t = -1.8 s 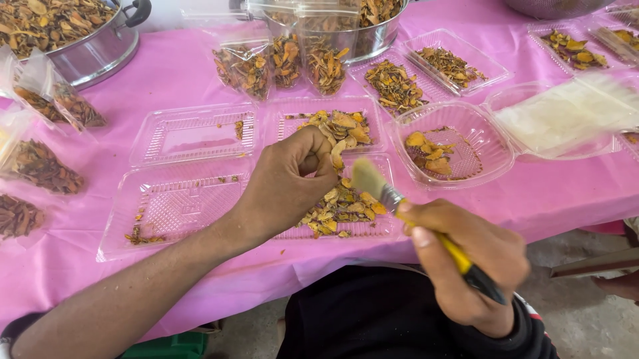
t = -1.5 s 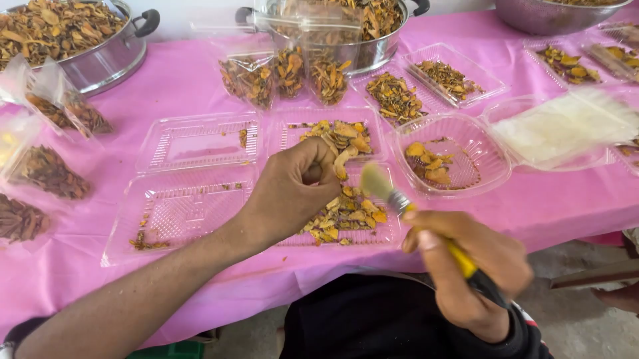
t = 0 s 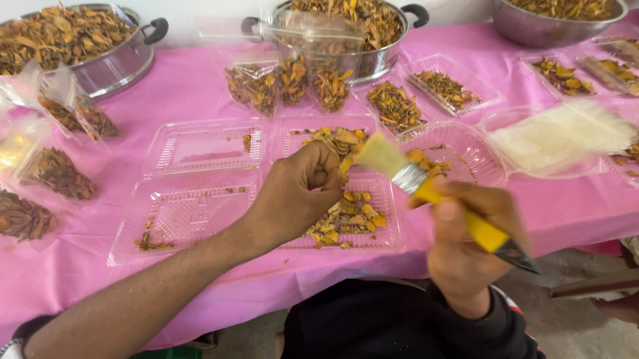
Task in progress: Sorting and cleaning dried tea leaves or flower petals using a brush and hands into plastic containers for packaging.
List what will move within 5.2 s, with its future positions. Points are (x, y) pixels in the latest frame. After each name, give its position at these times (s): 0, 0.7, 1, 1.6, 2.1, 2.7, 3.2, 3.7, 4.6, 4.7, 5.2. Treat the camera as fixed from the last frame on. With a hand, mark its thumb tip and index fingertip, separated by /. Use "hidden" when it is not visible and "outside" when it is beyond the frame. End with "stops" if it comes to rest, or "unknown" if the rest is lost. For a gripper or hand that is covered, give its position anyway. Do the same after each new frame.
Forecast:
yellow-handled paintbrush: (439, 199) (395, 219) (397, 218) (399, 174) (430, 172) (464, 153) (395, 183) (391, 185) (420, 224) (441, 214) (413, 228)
long dried yellow slice: (346, 165) (339, 158) (340, 157) (363, 193) hidden hidden hidden hidden hidden hidden hidden
small dried tan slice: hidden hidden hidden hidden hidden hidden (359, 191) (363, 201) (348, 168) (349, 170) (347, 165)
left hand: (334, 183)/(324, 185) (330, 177)/(323, 179) (332, 176)/(321, 179) (350, 203)/(345, 206) (350, 203)/(348, 202) (303, 209)/(291, 220) (350, 195)/(336, 206) (357, 202)/(353, 211) (342, 177)/(329, 189) (343, 176)/(328, 189) (342, 172)/(328, 186)
right hand: (444, 202)/(444, 186) (398, 225)/(390, 208) (398, 226)/(390, 207) (385, 184)/(375, 174) (403, 187)/(401, 185) (444, 160)/(438, 156) (371, 198)/(369, 189) (370, 195)/(370, 196) (420, 218)/(407, 200) (438, 212)/(427, 196) (411, 222)/(398, 206)

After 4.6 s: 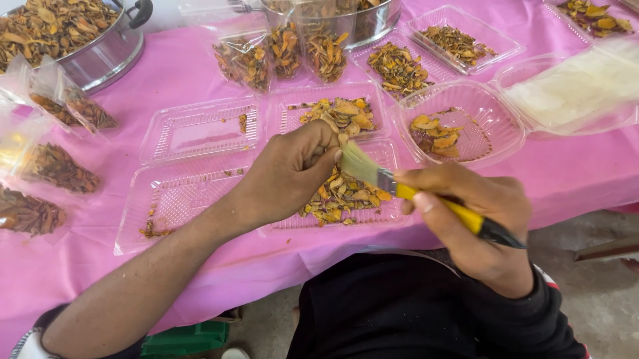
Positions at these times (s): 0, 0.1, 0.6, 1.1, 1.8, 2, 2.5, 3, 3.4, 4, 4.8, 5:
yellow-handled paintbrush: (421, 197) (444, 185) (414, 202) (406, 198) (396, 153) (398, 151) (382, 156) (411, 202) (415, 200) (394, 150) (439, 135) (414, 140)
small dried tan slice: (342, 141) (344, 143) (341, 138) (338, 136) (364, 164) (362, 167) (356, 166) (336, 137) (332, 127) (364, 167) hidden hidden
left hand: (338, 152)/(323, 165) (339, 150)/(323, 166) (336, 146)/(322, 162) (336, 145)/(321, 161) (356, 182)/(355, 180) (351, 167)/(351, 175) (347, 176)/(341, 182) (329, 152)/(318, 158) (328, 145)/(323, 152) (354, 179)/(348, 186) (358, 190)/(347, 202) (358, 173)/(359, 183)
right hand: (421, 191)/(406, 172) (440, 183)/(428, 165) (411, 196)/(397, 179) (413, 197)/(403, 179) (363, 166)/(373, 165) (373, 160)/(375, 159) (366, 162)/(364, 165) (433, 194)/(394, 179) (432, 206)/(398, 179) (364, 175)/(367, 157) (429, 144)/(410, 143) (393, 160)/(385, 151)

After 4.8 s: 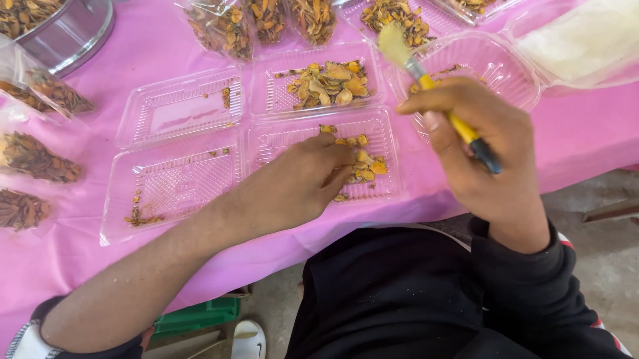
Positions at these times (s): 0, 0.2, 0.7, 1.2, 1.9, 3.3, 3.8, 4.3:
yellow-handled paintbrush: (439, 98) (411, 106) (397, 118) (378, 126) (391, 173) (372, 129) (373, 130) (449, 106)
dried brownish slice: hidden (354, 146) (362, 146) (351, 150) (316, 106) (340, 148) (344, 142) (323, 118)
left hand: (351, 166)/(341, 180) (350, 147)/(352, 159) (350, 150)/(349, 162) (348, 156)/(333, 169) (312, 132)/(302, 140) (337, 152)/(320, 164) (337, 144)/(342, 149) (328, 116)/(308, 138)
right hand: (428, 109)/(406, 110) (387, 131)/(378, 121) (372, 138)/(373, 142) (364, 141)/(358, 143) (403, 180)/(384, 153) (354, 157)/(342, 133) (352, 142)/(344, 136) (436, 102)/(419, 78)

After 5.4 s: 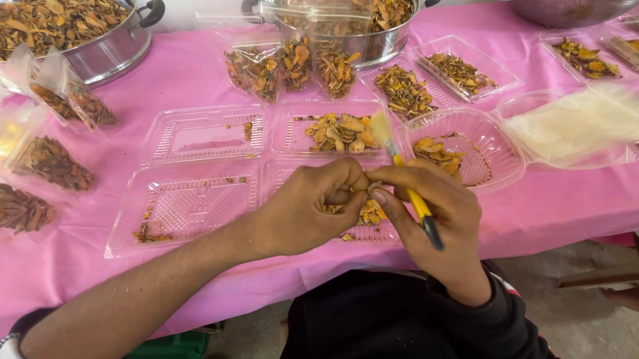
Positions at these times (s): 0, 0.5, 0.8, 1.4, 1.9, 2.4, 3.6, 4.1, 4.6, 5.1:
yellow-handled paintbrush: (405, 177) (494, 132) (487, 139) (466, 156) (445, 169) (400, 177) (460, 195) (432, 214) (417, 224) (408, 171)
dried brownish slice: (371, 186) (455, 142) hidden hidden hidden hidden hidden hidden hidden hidden
dried yellow-tan slice: hidden hidden hidden hidden hidden hidden (354, 177) (347, 155) (349, 154) (355, 162)
left hand: (365, 201)/(358, 204) (276, 202)/(274, 209) (290, 203)/(284, 210) (317, 194)/(299, 198) (297, 193)/(295, 203) (346, 219)/(335, 214) (338, 193)/(335, 193) (332, 178)/(326, 176) (342, 177)/(329, 177) (344, 173)/(330, 181)
right hand: (374, 190)/(377, 172) (464, 133)/(461, 126) (464, 143)/(456, 140) (444, 163)/(432, 158) (425, 178)/(414, 174) (375, 213)/(375, 203) (481, 208)/(450, 178) (441, 214)/(426, 201) (430, 219)/(408, 205) (397, 195)/(389, 180)

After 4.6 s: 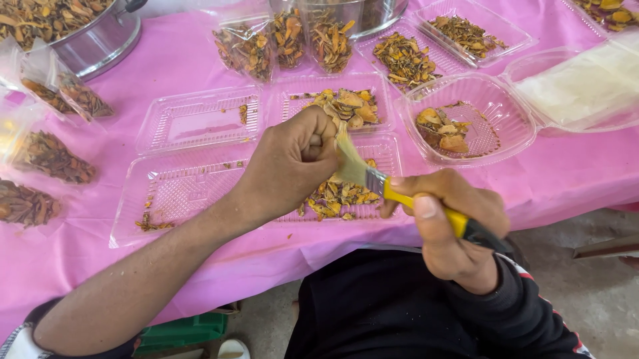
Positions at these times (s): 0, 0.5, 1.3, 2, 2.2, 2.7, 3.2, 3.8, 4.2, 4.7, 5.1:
yellow-handled paintbrush: (413, 199) (402, 143) (396, 155) (431, 172) (409, 138) (507, 95) (370, 138) (370, 141) (402, 135) (403, 137) (409, 136)
dried yellow-tan slice: (340, 129) (347, 137) (359, 164) (348, 140) (365, 166) hidden hidden hidden hidden hidden hidden
left hand: (335, 155)/(320, 155) (338, 150)/(322, 159) (352, 166)/(345, 175) (341, 149)/(332, 161) (358, 170)/(351, 180) (348, 195)/(356, 183) (332, 187)/(331, 189) (331, 180)/(330, 186) (336, 166)/(340, 174) (339, 168)/(334, 182) (332, 174)/(327, 181)
right hand: (426, 193)/(404, 179) (392, 169)/(383, 154) (384, 157)/(380, 150) (432, 168)/(410, 146) (384, 165)/(379, 145) (463, 105)/(462, 91) (350, 180)/(343, 175) (345, 183)/(346, 170) (360, 177)/(360, 161) (365, 180)/(361, 161) (375, 178)/(371, 174)

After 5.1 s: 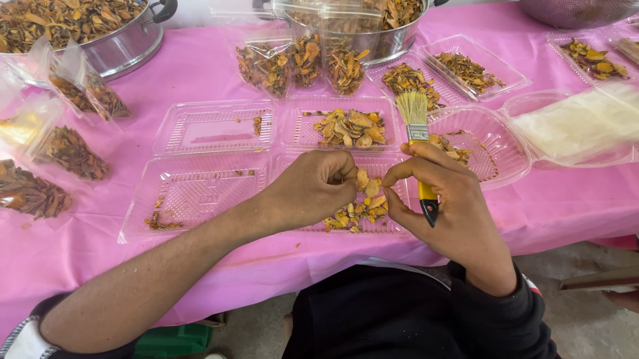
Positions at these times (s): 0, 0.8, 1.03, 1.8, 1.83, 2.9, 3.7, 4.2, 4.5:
yellow-handled paintbrush: (421, 158) (433, 154) (436, 196) (428, 226) (435, 224) (401, 175) (422, 206) (432, 149) (495, 140)
broad dried yellow slice: (366, 183) (363, 173) (362, 159) (357, 150) (356, 149) (379, 179) (357, 150) hidden hidden
left hand: (346, 188)/(342, 194) (347, 192)/(344, 191) (350, 187)/(341, 183) (347, 171)/(335, 176) (348, 170)/(334, 176) (376, 177)/(375, 180) (352, 147)/(341, 167) (358, 173)/(357, 183) (343, 208)/(333, 211)
right hand: (388, 194)/(385, 189) (402, 172)/(393, 158) (477, 193)/(425, 166) (460, 218)/(409, 213) (475, 219)/(419, 210) (382, 181)/(377, 174) (427, 203)/(409, 195) (410, 161)/(406, 165) (473, 143)/(473, 146)

